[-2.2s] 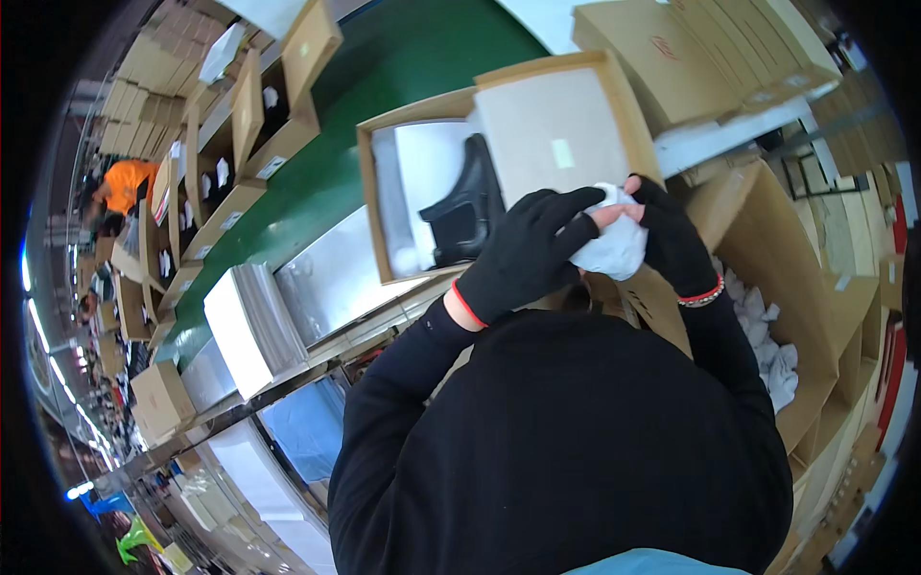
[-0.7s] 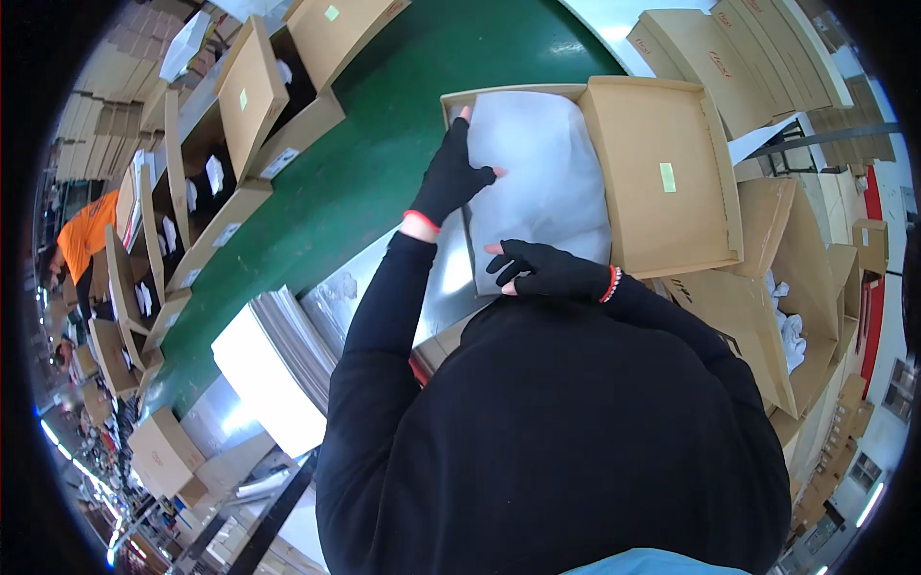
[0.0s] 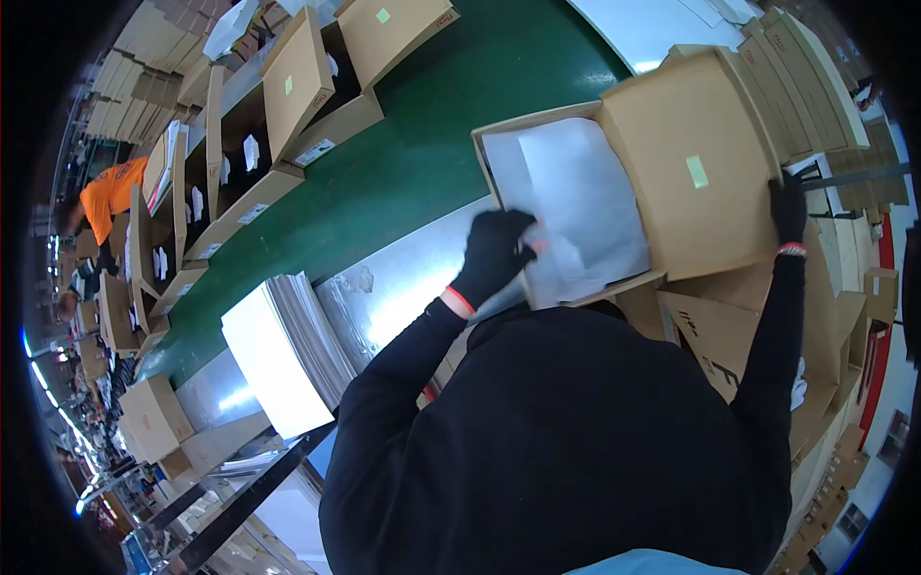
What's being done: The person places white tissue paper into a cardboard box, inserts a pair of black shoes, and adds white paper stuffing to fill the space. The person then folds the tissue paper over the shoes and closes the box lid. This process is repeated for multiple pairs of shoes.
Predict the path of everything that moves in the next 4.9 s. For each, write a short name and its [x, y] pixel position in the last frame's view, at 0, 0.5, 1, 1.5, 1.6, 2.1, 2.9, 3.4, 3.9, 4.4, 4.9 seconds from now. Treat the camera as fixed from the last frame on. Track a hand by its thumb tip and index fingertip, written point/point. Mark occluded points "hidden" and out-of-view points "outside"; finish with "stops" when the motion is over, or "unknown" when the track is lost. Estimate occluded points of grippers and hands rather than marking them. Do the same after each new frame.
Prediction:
brown cardboard shoe box: [626, 187] [582, 194] [623, 217] [735, 149] [762, 108] [751, 79] [758, 85] stops
brown cardboard shoe box: [353, 79] [353, 79] [353, 79] [353, 79] [353, 79] [353, 79] [368, 53] [527, 151] [539, 168] [559, 167] [535, 156]
black ankle boot: hidden hidden hidden hidden hidden hidden hidden [449, 169] [461, 160] [415, 130] [323, 297]
black ankle boot: [340, 72] [340, 72] [340, 72] [340, 72] [340, 72] [340, 72] [340, 72] [340, 72] [511, 162] [453, 179] [363, 280]
left hand: [541, 249]/[536, 222] [467, 115]/[467, 118] [524, 241]/[517, 235] [601, 162]/[579, 132] [663, 80]/[630, 54] [498, 191]/[488, 181] [359, 118]/[355, 107] [507, 243]/[510, 231] [526, 172]/[488, 144] [402, 213]/[386, 193] [364, 317]/[329, 300]
right hand: [769, 179]/[778, 168] [565, 308]/[563, 256] [684, 278]/[659, 273] [749, 275]/[721, 250] [792, 237]/[762, 213] [753, 179]/[774, 166] [812, 205]/[824, 205] [714, 100]/[729, 78] [681, 172]/[690, 132] [688, 175]/[696, 134] [530, 258]/[508, 231]

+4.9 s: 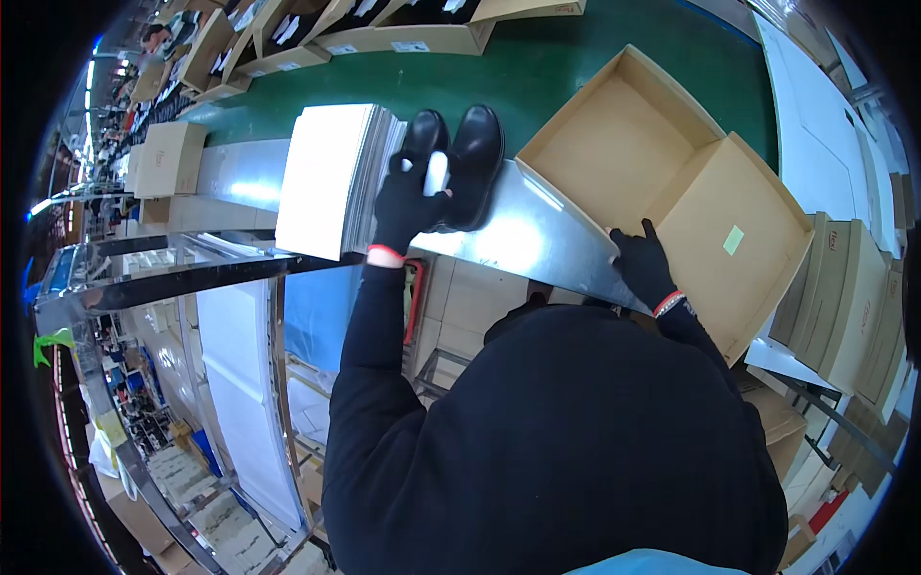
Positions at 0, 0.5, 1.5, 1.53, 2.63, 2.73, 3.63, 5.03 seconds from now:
brown cardboard shoe box: [676, 194] [665, 186] [656, 217] [656, 216] [650, 277] stops
black ankle boot: [420, 155] [432, 173] stops
black ankle boot: [471, 168] [474, 192] stops
white tissue paper sheet: hidden [238, 370] [243, 371] [245, 374] [570, 160] [598, 160] [710, 133] [700, 234]
left hand: [448, 197]/[428, 161] [305, 246]/[319, 257] [228, 322]/[232, 322] [226, 329]/[230, 327] [416, 173]/[386, 117] [428, 180]/[403, 112] [485, 54]/[499, 38] [559, 195]/[538, 154]
right hand: [611, 263]/[611, 228] [681, 215]/[672, 190] [638, 301]/[633, 285] [637, 301]/[633, 285] [826, 226]/[809, 218] [841, 254]/[828, 246] [875, 310]/[879, 305] [740, 289]/[773, 257]

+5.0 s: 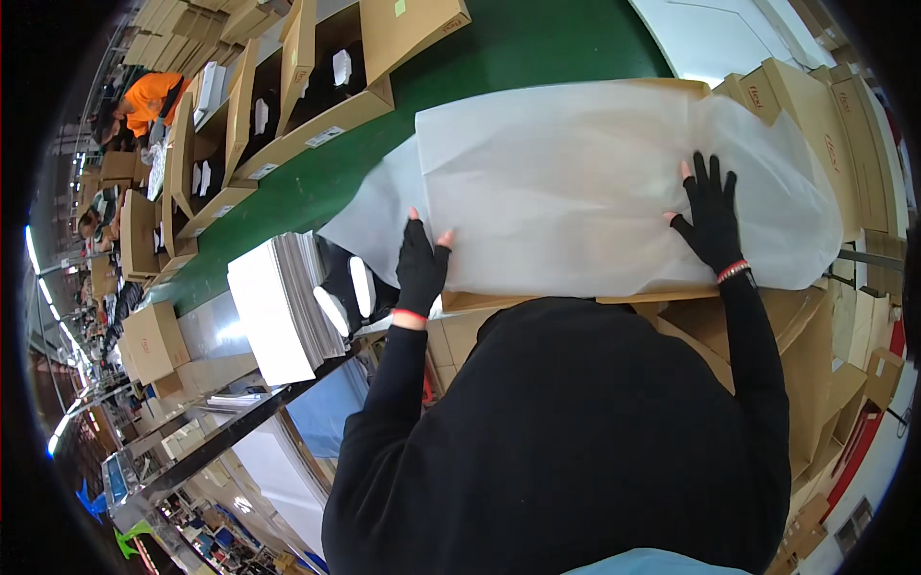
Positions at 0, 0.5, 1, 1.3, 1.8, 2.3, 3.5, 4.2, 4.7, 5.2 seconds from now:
brown cardboard shoe box: [604, 194] [609, 208] [603, 205] [570, 229] [570, 229] [570, 229] [628, 221] [618, 207] stops
black ankle boot: [335, 287] [335, 287] [335, 287] [335, 287] [331, 293] [450, 306] [548, 188] stops
white tissue paper sheet: [590, 194] [601, 209] [595, 200] [589, 200] [572, 203] [572, 203] [621, 220] [638, 202] stops
left hand: [449, 234]/[412, 209] [492, 266]/[474, 232] [501, 275]/[483, 248] [433, 285]/[405, 257] [316, 314]/[293, 310] [369, 262]/[372, 238] [510, 277]/[494, 241] [713, 338]/[716, 336] [702, 358]/[705, 350] [770, 387]/[789, 329]
right hand: [672, 213]/[687, 161] [584, 208]/[562, 142] [604, 256]/[575, 201] [588, 267]/[567, 205] [596, 273]/[590, 251] [467, 287]/[445, 248] [578, 257]/[582, 262] [762, 401]/[769, 395] [716, 342]/[731, 335] [794, 378]/[818, 344]

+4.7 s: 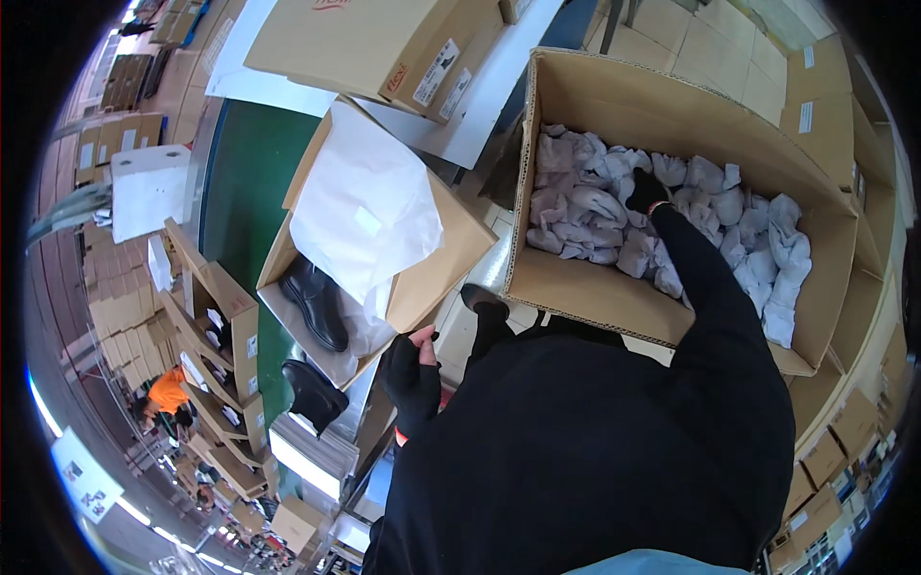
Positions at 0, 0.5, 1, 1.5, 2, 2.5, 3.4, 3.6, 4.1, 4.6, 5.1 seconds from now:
white tissue paper sheet: [360, 230] [360, 230] [360, 230] [360, 230] [375, 254] [335, 307] [371, 259] [355, 266] [367, 256] [371, 219] [363, 229]
white paper stuffing wad: hidden [525, 199] [361, 352] [380, 348] [374, 353] hidden hidden hidden hidden hidden hidden
white divider sheet: [305, 463] [305, 463] [305, 463] [305, 463] [305, 463] [305, 463] [332, 458] [330, 455] [323, 468] [320, 319] [326, 308]
left hand: [424, 344]/[425, 332] [453, 336]/[384, 272] [350, 375]/[334, 358] [352, 353]/[353, 348] [343, 368]/[324, 368] [340, 346]/[326, 332] [323, 477]/[321, 493] [326, 477]/[330, 490] [314, 494]/[315, 497] [307, 356]/[296, 345] [322, 334]/[287, 324]
right hand: [622, 195]/[632, 169] [541, 250]/[527, 161] [356, 344]/[327, 329] [349, 317]/[314, 315] [361, 275]/[322, 243] [284, 373]/[250, 355] [370, 307]/[316, 290] [364, 325]/[310, 311] [382, 301]/[328, 274] [389, 305]/[346, 260] [418, 305]/[378, 252]

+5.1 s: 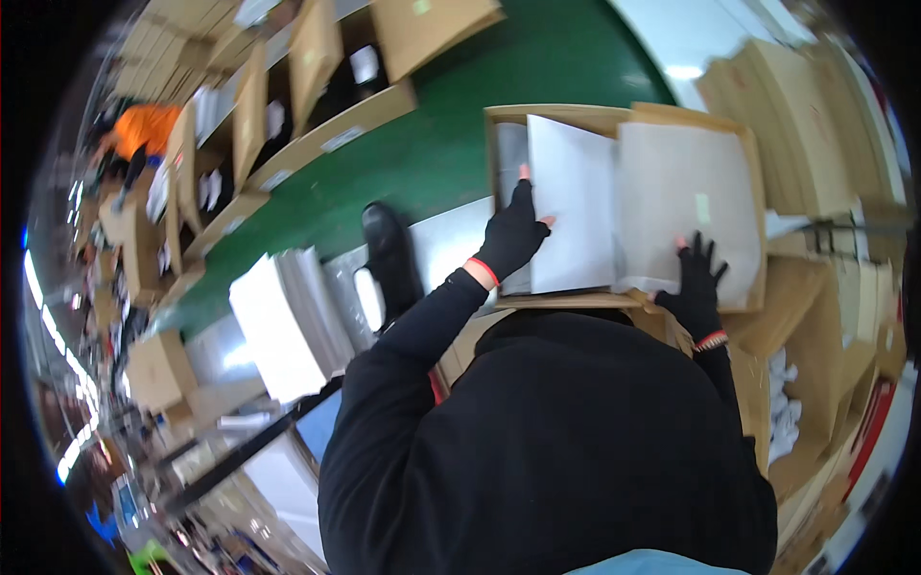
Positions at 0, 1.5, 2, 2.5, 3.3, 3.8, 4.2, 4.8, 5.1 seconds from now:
white tissue paper sheet: [676, 201] [676, 201] [676, 201] [676, 201] [670, 233] [580, 189] [575, 207] [564, 206] [574, 213]
white divider sheet: [571, 206] [559, 163] [559, 163] [559, 163] [559, 163] hidden hidden hidden hidden
white paper stuffing wad: hidden hidden [784, 409] [828, 353] [624, 145] hidden hidden hidden hidden
left hand: [541, 221]/[516, 168] [642, 205]/[649, 170] [754, 300]/[756, 281] [792, 369]/[821, 352] [615, 153]/[617, 131] [600, 245]/[617, 196] [526, 271]/[545, 246] [509, 136]/[493, 117] [541, 208]/[540, 190]
right hand: [652, 295]/[683, 235] [794, 421]/[810, 423] [776, 420]/[778, 419] [830, 374]/[836, 359] [705, 291]/[723, 274] [532, 297]/[534, 255] [541, 320]/[550, 281] [742, 260]/[774, 256] [779, 260]/[793, 253]

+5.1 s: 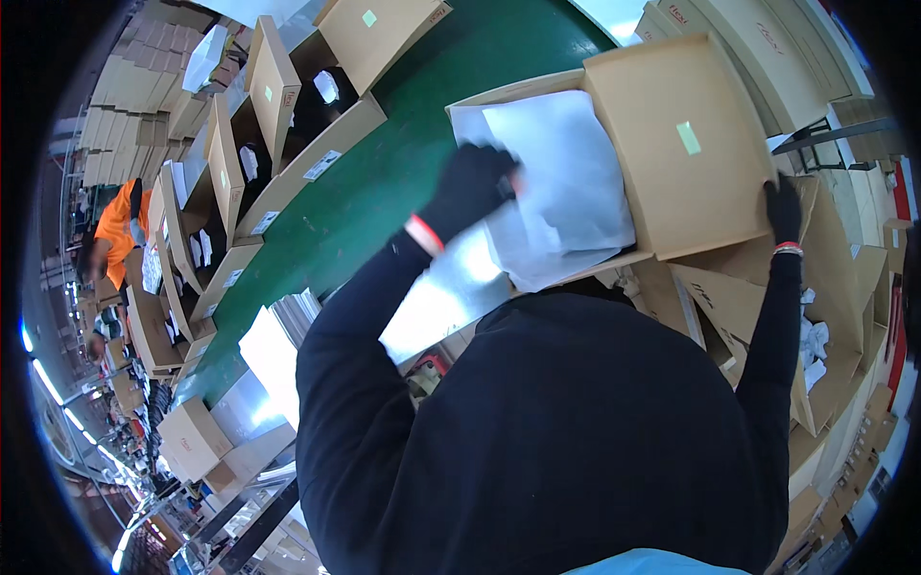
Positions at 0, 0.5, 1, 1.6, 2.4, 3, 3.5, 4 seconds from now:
brown cardboard shoe box: [612, 165] [561, 174] [580, 195] [740, 67] [778, 43] [811, 24] stops
brown cardboard shoe box: [341, 86] [341, 86] [341, 86] [341, 86] [344, 56] [459, 131] [479, 164] [491, 158]
pair of black ankle boots: [319, 101] [319, 101] [319, 101] [319, 101] [319, 101] [319, 101] [453, 179] [448, 187]
left hand: [517, 189]/[512, 171] [418, 78]/[417, 75] [485, 205]/[481, 192] [528, 75]/[532, 26] [371, 117]/[348, 110] [467, 235]/[458, 223] [440, 180]/[419, 142] [479, 162]/[411, 135]
right hand: [773, 186]/[785, 177] [561, 300]/[558, 242] [659, 238]/[677, 219] [859, 220]/[840, 191] unknown

